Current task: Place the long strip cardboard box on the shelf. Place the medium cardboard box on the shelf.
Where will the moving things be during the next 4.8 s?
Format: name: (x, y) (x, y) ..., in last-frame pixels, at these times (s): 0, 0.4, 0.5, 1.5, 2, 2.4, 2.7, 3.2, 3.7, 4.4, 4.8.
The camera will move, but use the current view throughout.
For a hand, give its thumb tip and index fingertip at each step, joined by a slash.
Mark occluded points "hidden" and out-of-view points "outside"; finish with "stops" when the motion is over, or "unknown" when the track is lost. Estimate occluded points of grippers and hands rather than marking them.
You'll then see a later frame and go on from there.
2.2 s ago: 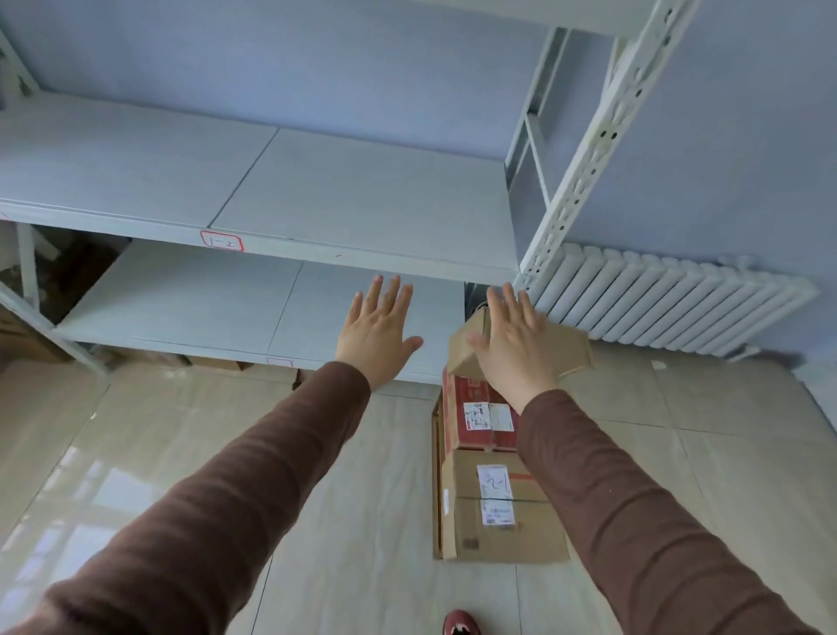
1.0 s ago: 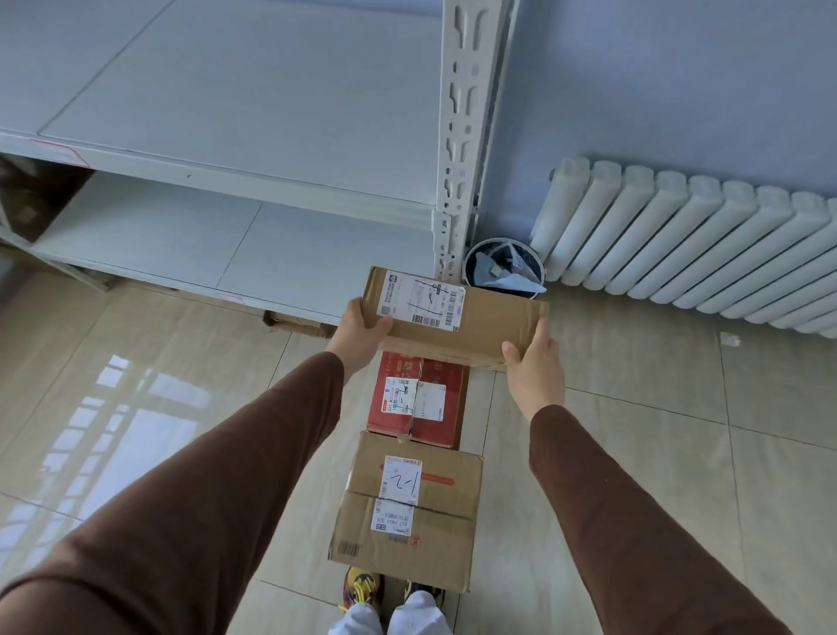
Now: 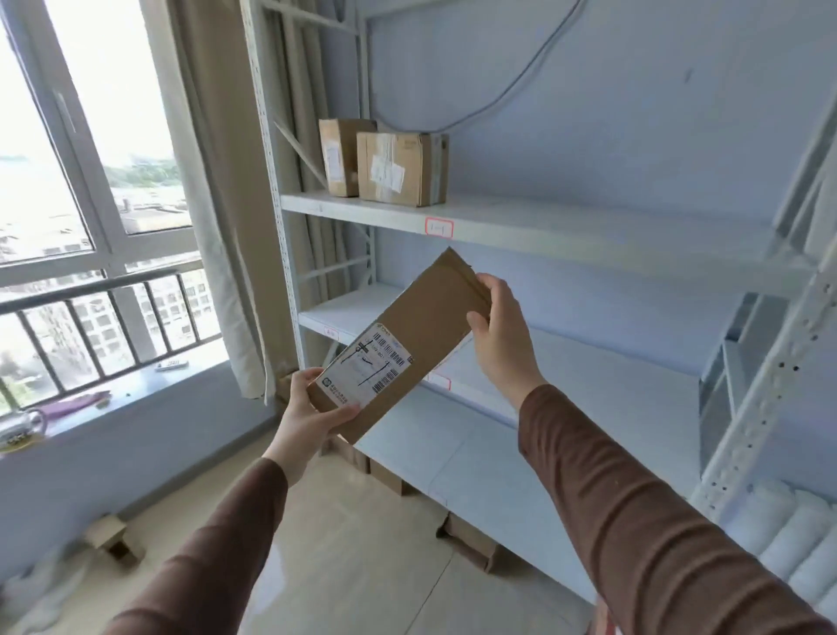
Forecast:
long narrow cardboard box: (399, 343) (370, 218) (383, 192) (450, 151) (467, 154) (476, 153) (477, 154) (478, 151) (472, 198) stops
left hand: (360, 407)/(330, 373) (360, 303)/(330, 264) (378, 278)/(349, 241) (429, 207)/(425, 177) (441, 199)/(440, 184) (448, 196)/(448, 184) (448, 198)/(448, 184) (451, 192)/(437, 167) (456, 227)/(443, 195) (547, 429)/(543, 388) (582, 571)/(568, 523)
right hand: (475, 317)/(479, 279) (402, 160)/(406, 108) (408, 131)/(427, 63) (448, 183)/(459, 158) (456, 189)/(466, 172) (464, 192)/(474, 179) (466, 193)/(479, 180) (459, 189)/(482, 175) (465, 212)/(482, 191) (563, 435)/(589, 417) (615, 583)/(650, 564)

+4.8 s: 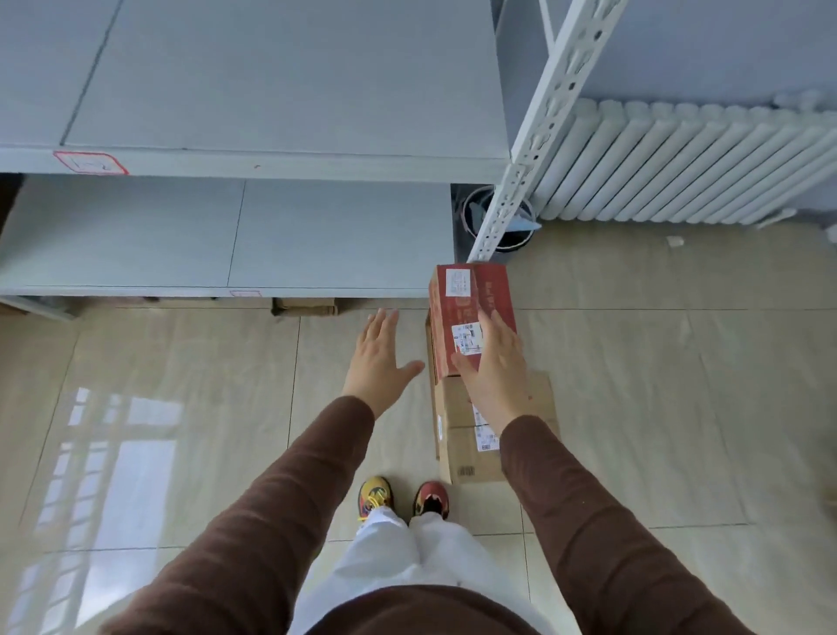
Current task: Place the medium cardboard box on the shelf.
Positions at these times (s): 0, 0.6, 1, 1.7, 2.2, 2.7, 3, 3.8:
medium cardboard box with red stripe: (487, 432) (487, 432) (479, 425) (431, 449) (203, 398) outside outside outside
left hand: (421, 358)/(391, 308) (468, 435)/(430, 408) (469, 449)/(436, 435) (414, 516)/(379, 501) (119, 560)/(47, 556) outside outside outside
right hand: (455, 353)/(485, 310) (541, 414)/(560, 384) (544, 430)/(563, 412) (502, 460)/(515, 429) (258, 431)/(276, 374) outside outside outside

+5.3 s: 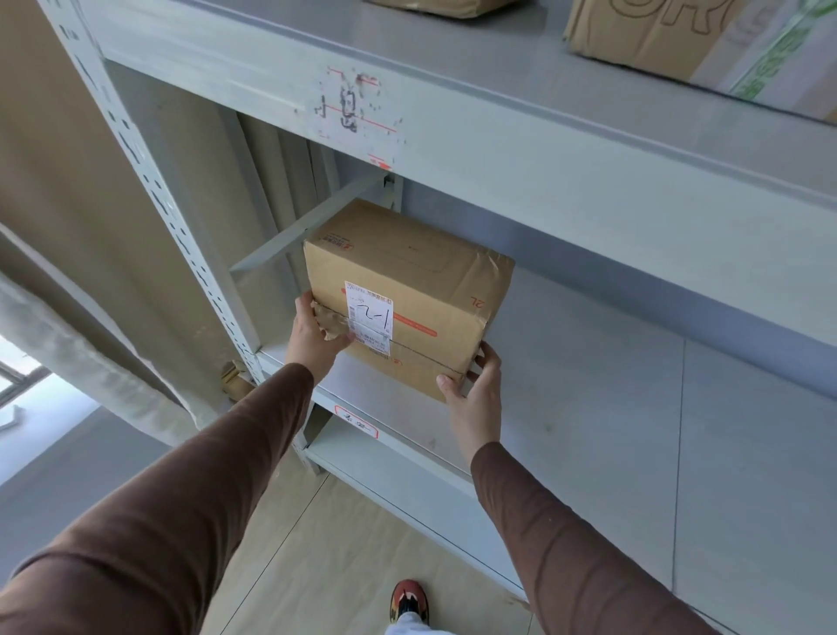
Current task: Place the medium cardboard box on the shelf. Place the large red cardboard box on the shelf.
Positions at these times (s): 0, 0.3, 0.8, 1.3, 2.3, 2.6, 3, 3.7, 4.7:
medium cardboard box with red stripe: (405, 299) (412, 289) (395, 283) stops
left hand: (354, 336)/(321, 302) (366, 323)/(333, 288) (395, 403)/(352, 352) outside/(487, 612) outside outside outside outside outside
right hand: (438, 381)/(476, 345) (451, 367)/(487, 333) (473, 424)/(514, 392) outside outside outside outside outside outside

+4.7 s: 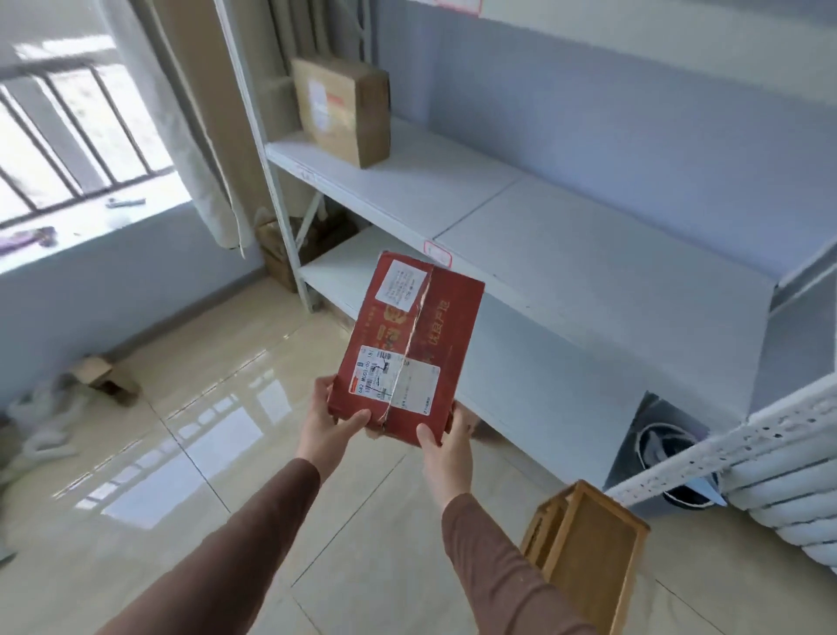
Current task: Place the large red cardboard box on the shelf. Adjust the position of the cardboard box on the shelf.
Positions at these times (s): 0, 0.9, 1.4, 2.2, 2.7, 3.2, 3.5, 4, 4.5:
large red cardboard box: (408, 348) (398, 165) (407, 141) (414, 134) (424, 128) (416, 134) stops
left hand: (366, 415)/(347, 388) (352, 205)/(340, 178) (362, 171)/(356, 157) (379, 167)/(367, 143) (396, 154)/(384, 135) (390, 149)/(374, 133) (375, 122)/(370, 107) (347, 21)/outside outside
right hand: (419, 424)/(442, 403) (389, 220)/(403, 206) (393, 186)/(406, 183) (396, 179)/(424, 168) (411, 170)/(438, 160) (409, 169)/(429, 169) (389, 136)/(403, 128) (350, 8)/outside outside

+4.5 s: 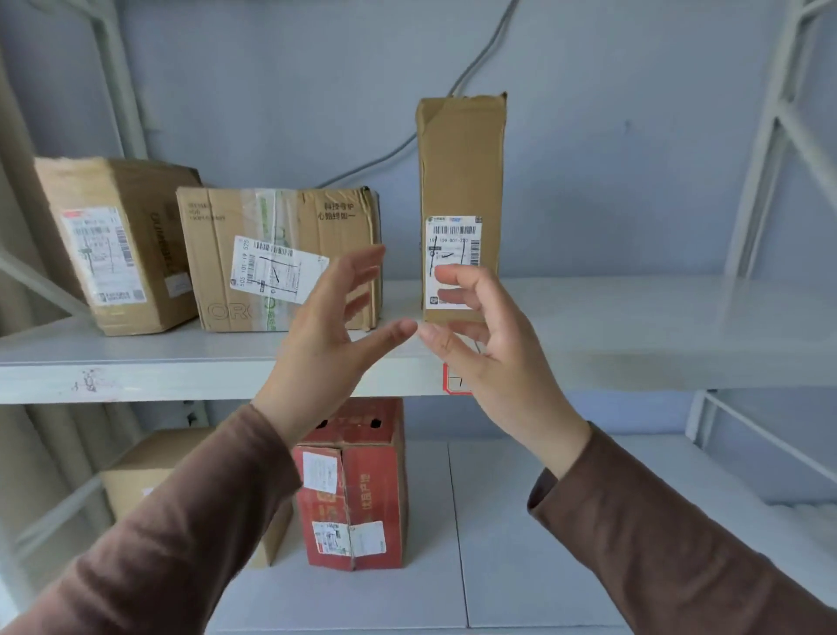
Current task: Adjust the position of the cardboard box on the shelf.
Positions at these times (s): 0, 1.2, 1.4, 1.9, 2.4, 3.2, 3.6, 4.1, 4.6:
wide cardboard box with green-printed tape: (277, 259) (277, 259) (277, 259) (277, 259) (302, 258) (298, 251) stops
small upright cardboard box with white label: (118, 246) (118, 246) (118, 246) (118, 246) (118, 246) (118, 246) (128, 247) (148, 242) (85, 233)
left hand: (415, 323)/(387, 258) (445, 293)/(423, 247) (447, 292)/(410, 241) (271, 291)/(215, 218) (258, 297)/(220, 255) (130, 287)/(68, 214) (119, 313)/(85, 265) (143, 306)/(125, 272) (100, 338)/(62, 282)
right hand: (424, 322)/(436, 277) (470, 277)/(484, 253) (471, 260)/(502, 222) (350, 275)/(393, 228) (351, 279)/(377, 263) (171, 267)/(210, 206) (129, 290)/(188, 244) (166, 298)/(203, 262) (95, 337)/(125, 279)

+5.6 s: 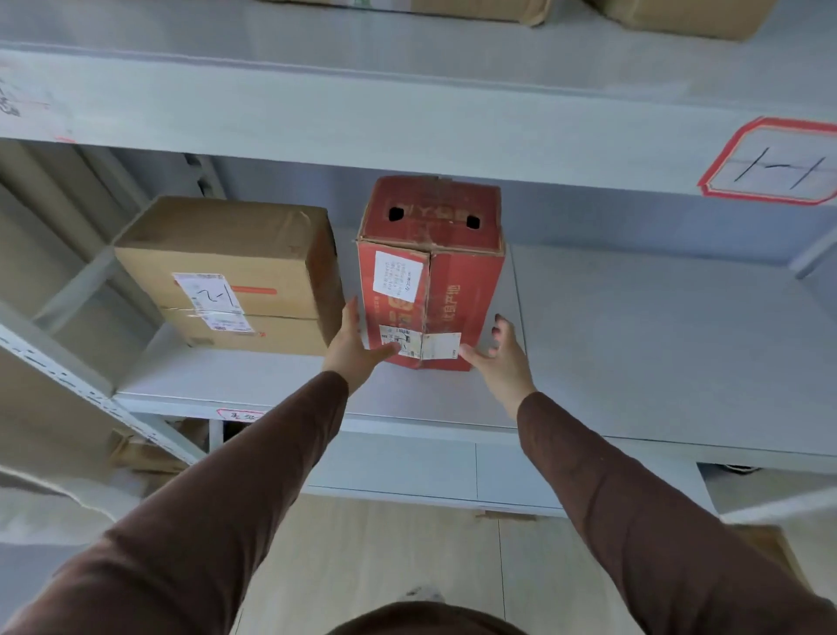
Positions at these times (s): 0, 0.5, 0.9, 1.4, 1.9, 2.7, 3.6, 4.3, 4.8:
medium cardboard box with red stripe: (233, 275) (233, 275) (233, 275) (233, 275) (234, 272) (262, 252) hidden hidden hidden
large red cardboard box: (429, 272) (433, 261) (435, 254) (435, 254) (435, 254) (435, 254) hidden hidden hidden
left hand: (402, 343)/(366, 299) (407, 314)/(385, 286) (407, 315)/(371, 282) (282, 364)/(238, 334) (223, 327)/(173, 307) (232, 325)/(176, 305) unknown
right hand: (457, 343)/(493, 317) (459, 311)/(475, 287) (459, 315)/(491, 297) (333, 353)/(356, 315) (300, 327)/(328, 295) (288, 330)/(339, 307) unknown

